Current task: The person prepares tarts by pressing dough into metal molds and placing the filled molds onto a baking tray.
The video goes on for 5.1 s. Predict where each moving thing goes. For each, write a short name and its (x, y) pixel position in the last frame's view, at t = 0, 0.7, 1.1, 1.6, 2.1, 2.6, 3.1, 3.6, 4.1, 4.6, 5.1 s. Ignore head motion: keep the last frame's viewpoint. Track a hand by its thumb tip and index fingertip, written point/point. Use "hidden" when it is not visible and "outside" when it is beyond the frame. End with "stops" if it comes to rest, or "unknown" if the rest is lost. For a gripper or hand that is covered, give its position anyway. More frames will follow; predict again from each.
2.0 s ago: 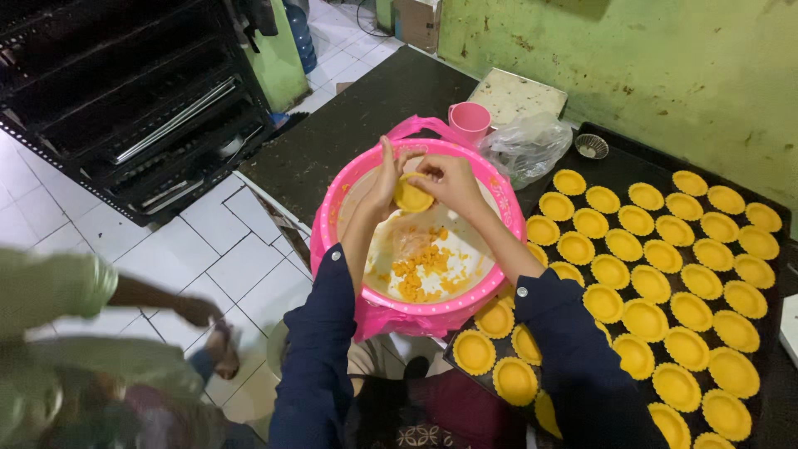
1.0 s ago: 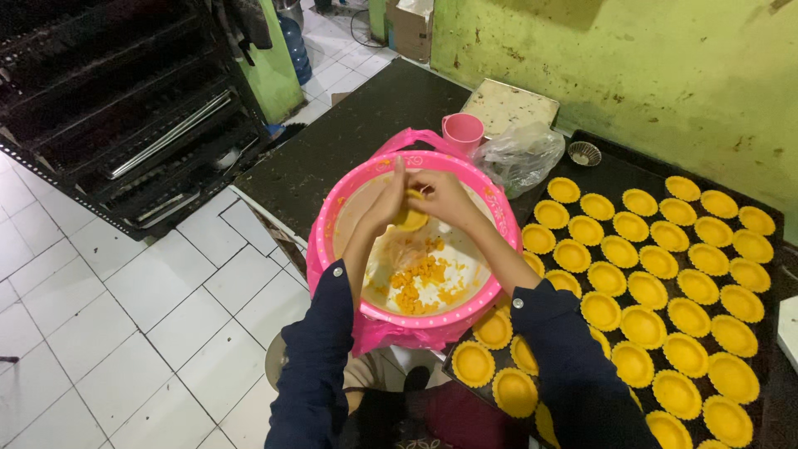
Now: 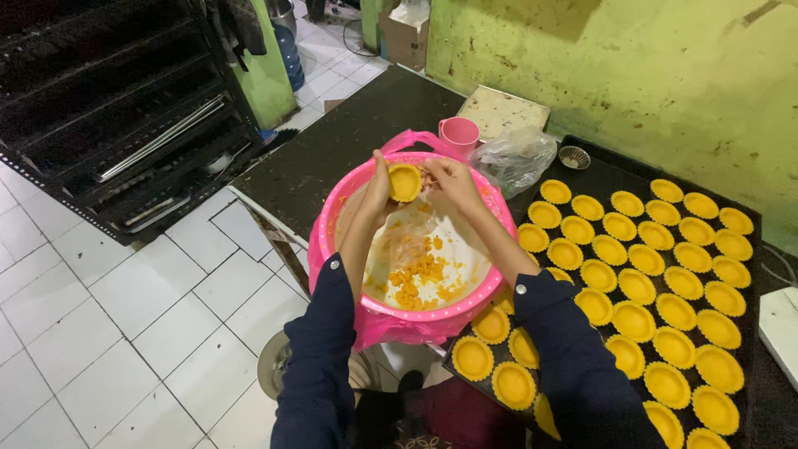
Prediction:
fluted tart mold lined with yellow dough: (403, 182) (410, 189) (413, 196) (417, 203) (420, 196) (408, 181) (410, 181) (408, 179) (410, 182) (416, 185) (406, 180)
left hand: (378, 152)/(402, 174) (390, 151)/(407, 178) (395, 154)/(413, 182) (406, 158)/(429, 193) (407, 156)/(417, 184) (400, 154)/(402, 166) (402, 154)/(412, 163) (400, 154)/(405, 162) (401, 155)/(412, 170) (413, 158)/(424, 169) (433, 171)/(427, 158)
right hand: (425, 170)/(419, 168) (419, 174)/(417, 173) (418, 173)/(415, 176) (406, 193)/(409, 191) (436, 163)/(430, 175) (430, 163)/(425, 160) (420, 175)/(419, 173) (433, 164)/(430, 160) (413, 193)/(414, 169) (433, 157)/(426, 167) (427, 194)/(420, 185)

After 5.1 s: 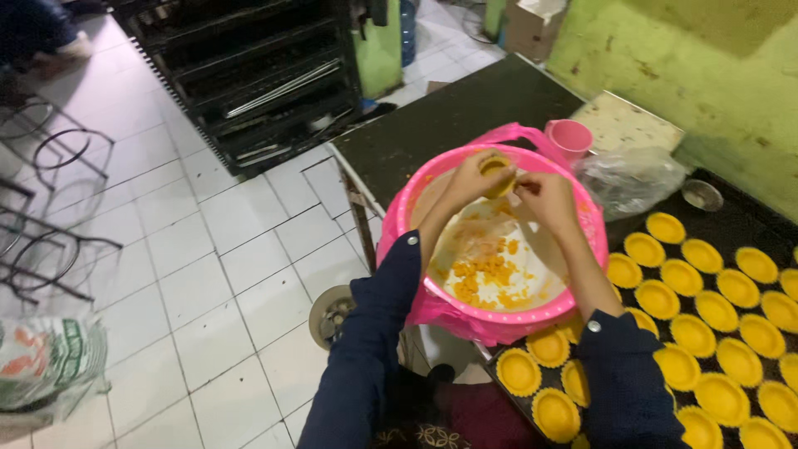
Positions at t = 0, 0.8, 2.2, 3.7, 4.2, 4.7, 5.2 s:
fluted tart mold lined with yellow dough: (496, 175) (495, 176) (497, 181) (499, 185) (510, 180) (520, 174) (522, 172)
left hand: (528, 172)/(525, 156) (517, 156)/(519, 155) (521, 170)/(521, 162) (501, 143)/(508, 151) (504, 145)/(517, 154) (517, 149)/(522, 152) (501, 143)/(508, 146)
right hand: (513, 194)/(509, 183) (512, 201)/(510, 189) (509, 198)/(509, 192) (492, 211)/(498, 159) (491, 207)/(503, 154) (500, 196)/(521, 149) (504, 194)/(526, 148)

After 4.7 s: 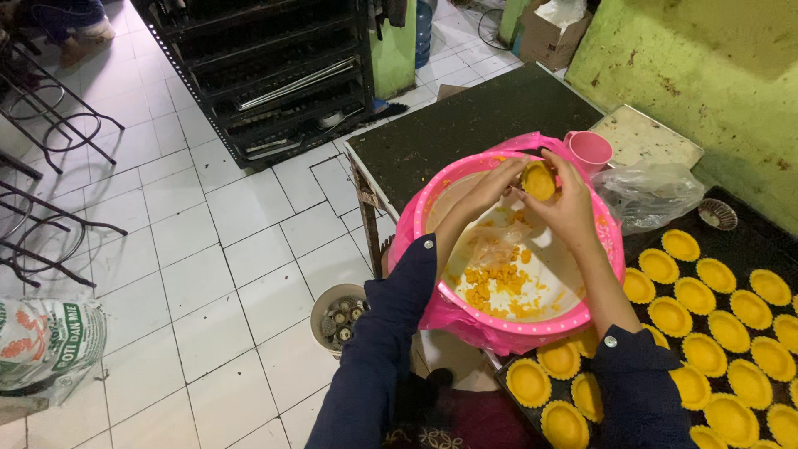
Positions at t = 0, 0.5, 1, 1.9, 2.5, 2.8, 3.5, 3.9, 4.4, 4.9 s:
fluted tart mold lined with yellow dough: (539, 182) (540, 179) (539, 181) (539, 182) (544, 179) (542, 179) (537, 184) (539, 186) (577, 178) outside
left hand: (538, 157)/(541, 160) (522, 150)/(529, 153) (521, 150)/(529, 151) (517, 148)/(520, 145) (500, 187)/(488, 147) (496, 199)/(488, 152) (470, 202)/(497, 170) (502, 216)/(498, 171) (525, 235)/(509, 195) (516, 226)/(494, 188)
right hand: (518, 203)/(542, 157) (521, 201)/(546, 156) (523, 202)/(545, 156) (520, 202)/(546, 158) (524, 196)/(556, 152) (521, 196)/(551, 152) (518, 205)/(538, 160) (518, 206)/(539, 159) (558, 186)/(606, 135) outside

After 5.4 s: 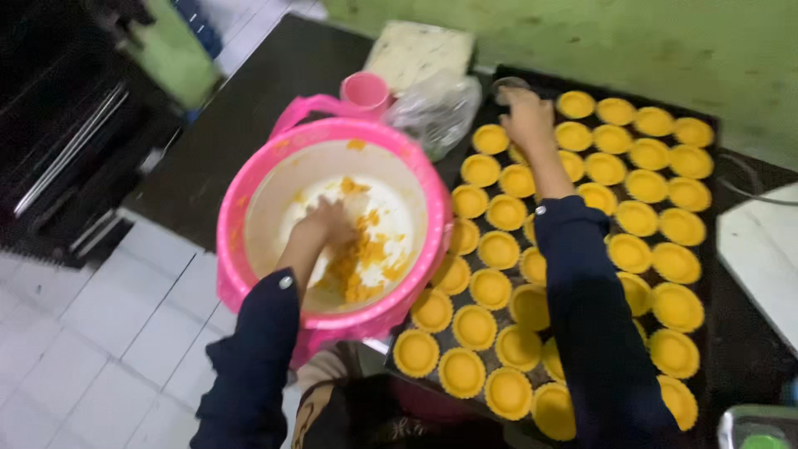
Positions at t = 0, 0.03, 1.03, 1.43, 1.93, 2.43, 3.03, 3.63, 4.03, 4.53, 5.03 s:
fluted metal tart mold: (510, 90) (507, 90) (521, 56) (426, 64) (297, 195) (280, 222) (291, 245) (288, 252) (286, 243) (323, 186) (321, 170)
small clear plastic sheet: (348, 210) (346, 211) (290, 206) (196, 175) (228, 201) (259, 225) stops
lump of yellow dough: hidden hidden hidden hidden hidden hidden (351, 256) (355, 285) (332, 210) (296, 146) (309, 185)
left hand: (365, 243)/(340, 205) (365, 243)/(341, 203) (312, 213)/(319, 194) (281, 202)/(283, 184) (279, 186)/(283, 181) (280, 224)/(270, 211) (280, 233)/(272, 218) (285, 231)/(274, 216) (284, 230)/(271, 216) (271, 165)/(309, 166) (302, 172)/(310, 163)
right hand: (491, 114)/(491, 87) (490, 117)/(490, 91) (511, 51)/(505, 59) (431, 97)/(417, 79) (311, 233)/(300, 225) (356, 205)/(349, 202) (375, 272)/(353, 256) (360, 303)/(351, 300) (314, 235)/(316, 240) (280, 170)/(279, 123) (345, 158)/(318, 130)

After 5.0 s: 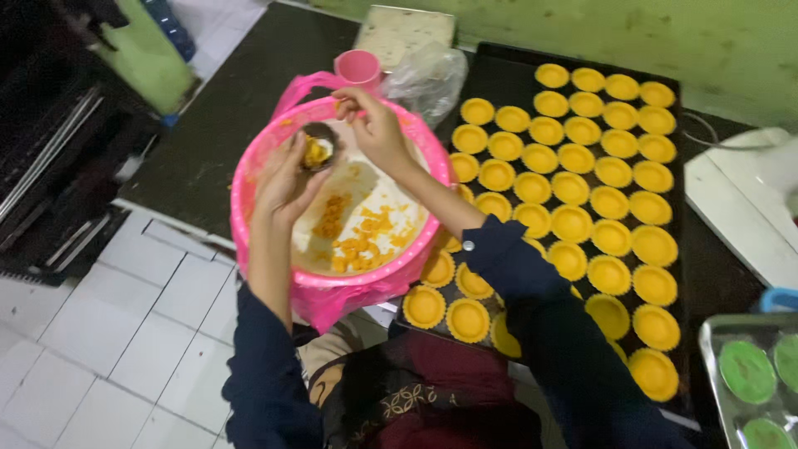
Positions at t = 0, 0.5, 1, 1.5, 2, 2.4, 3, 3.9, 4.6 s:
fluted metal tart mold: (317, 146) (299, 153) (292, 152) (306, 150) (325, 141) (327, 146) (326, 148) (329, 159) (328, 157)
lump of yellow dough: (313, 152) (297, 154) (294, 152) (306, 150) (324, 139) (327, 145) (326, 148) (330, 160) (329, 158)
left hand: (306, 138)/(312, 131) (298, 141)/(292, 137) (288, 142)/(285, 133) (297, 139)/(308, 129) (322, 142)/(318, 131) (311, 144)/(316, 153) (330, 147)/(312, 134) (321, 148)/(322, 147) (312, 147)/(312, 138)
right hand: (350, 119)/(324, 90) (336, 122)/(316, 107) (346, 138)/(326, 124) (326, 123)/(317, 136) (323, 128)/(328, 136) (317, 138)/(314, 128) (325, 132)/(338, 144) (314, 149)/(336, 154) (323, 151)/(323, 138)

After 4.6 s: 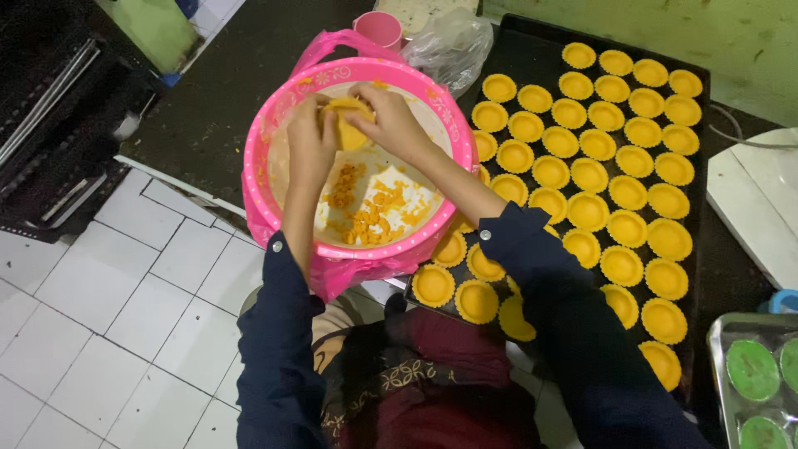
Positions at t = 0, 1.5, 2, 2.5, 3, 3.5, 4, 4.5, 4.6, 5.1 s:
fluted metal tart mold: (348, 125) (351, 124) (355, 135) (353, 134) (350, 141) (343, 136) (365, 162) (368, 183) (368, 173) (342, 136)
lump of yellow dough: (349, 126) (352, 125) (356, 136) (354, 135) (351, 142) (343, 136) (365, 161) (366, 182) (366, 172) (343, 136)
left hand: (332, 113)/(333, 102) (335, 124)/(332, 107) (338, 128)/(342, 110) (337, 126)/(325, 82) (358, 138)/(338, 100) (340, 128)/(350, 129) (369, 151)/(378, 155) (379, 180)/(383, 178) (377, 168)/(379, 164) (324, 107)/(337, 116)
right hand: (343, 118)/(344, 103) (347, 109)/(354, 107) (338, 125)/(355, 119) (344, 123)/(351, 121) (338, 129)/(342, 124) (353, 151)/(331, 106) (357, 109)/(357, 134) (356, 164)/(347, 149) (353, 149)/(347, 138) (368, 131)/(353, 120)

